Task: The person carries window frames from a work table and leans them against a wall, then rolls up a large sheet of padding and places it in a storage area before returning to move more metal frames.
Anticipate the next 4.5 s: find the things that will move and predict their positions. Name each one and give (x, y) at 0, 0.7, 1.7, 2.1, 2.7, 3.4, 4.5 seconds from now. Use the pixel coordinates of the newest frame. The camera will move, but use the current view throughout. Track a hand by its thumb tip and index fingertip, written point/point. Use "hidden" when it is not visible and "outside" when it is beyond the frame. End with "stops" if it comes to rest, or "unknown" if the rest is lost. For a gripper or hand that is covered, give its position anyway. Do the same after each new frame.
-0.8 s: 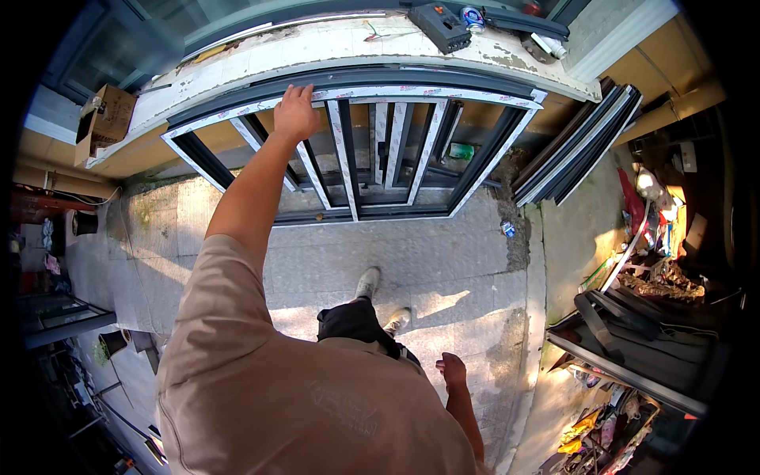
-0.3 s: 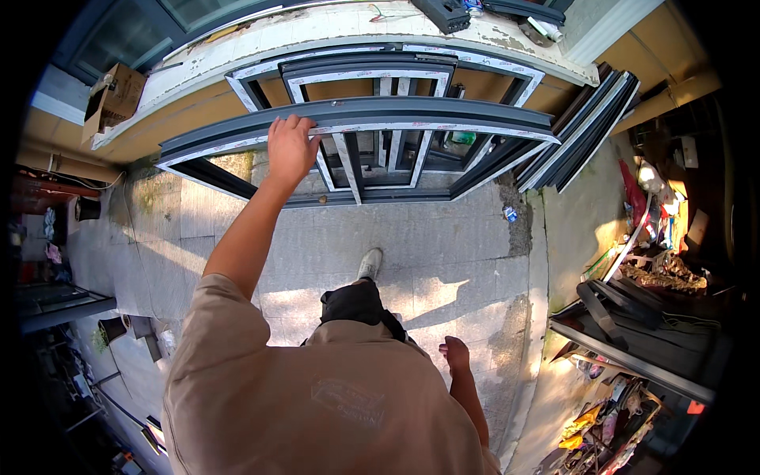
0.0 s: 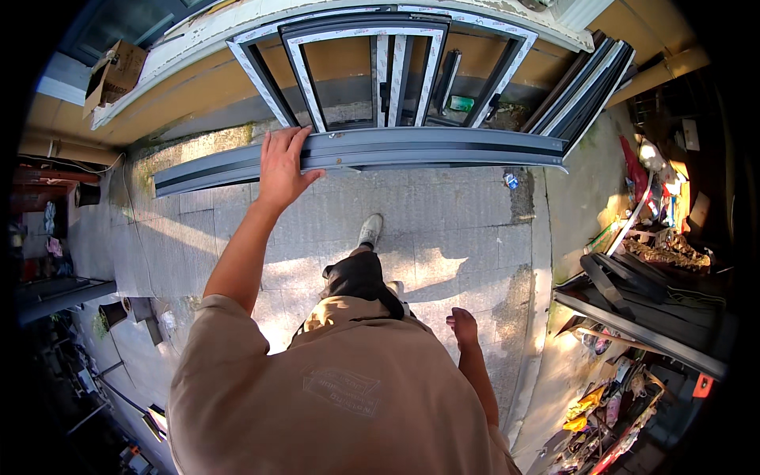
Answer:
large grey window frame with central mullion: (350, 154) (353, 230) (353, 226) (353, 225) (355, 226) (354, 227) (353, 198)
left hand: (318, 169)/(310, 131) (339, 307)/(340, 281) (339, 314)/(350, 297) (341, 315)/(351, 298) (340, 316)/(350, 301) (341, 316)/(351, 301) (327, 285)/(341, 256)
right hand: (455, 310)/(452, 310) (455, 350)/(451, 352) (454, 326)/(452, 327) (453, 324)/(452, 326) (449, 329)/(448, 330) (447, 327)/(446, 329) (442, 307)/(440, 311)

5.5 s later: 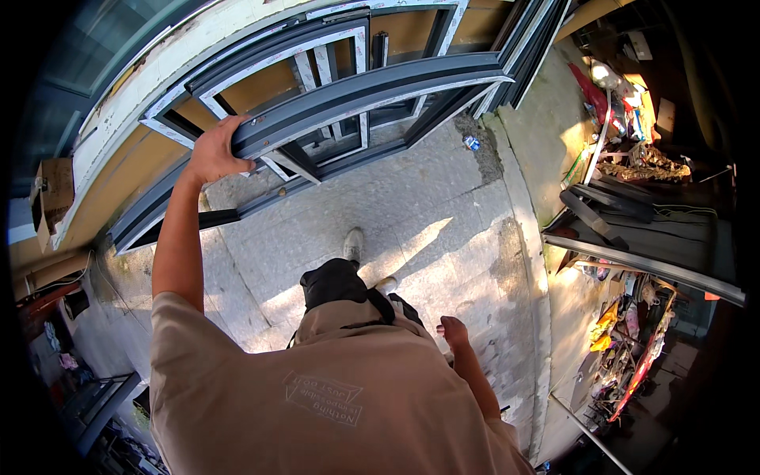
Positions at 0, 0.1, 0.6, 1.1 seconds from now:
large grey window frame with central mullion: (294, 165) (294, 163) (289, 140) (290, 135)
left hand: (247, 163)/(248, 118) (246, 151)/(245, 107) (231, 101)/(223, 68) (258, 158)/(249, 138)
right hand: (443, 317)/(439, 319) (443, 315)/(439, 317) (438, 321)/(437, 321) (429, 340)/(427, 339)

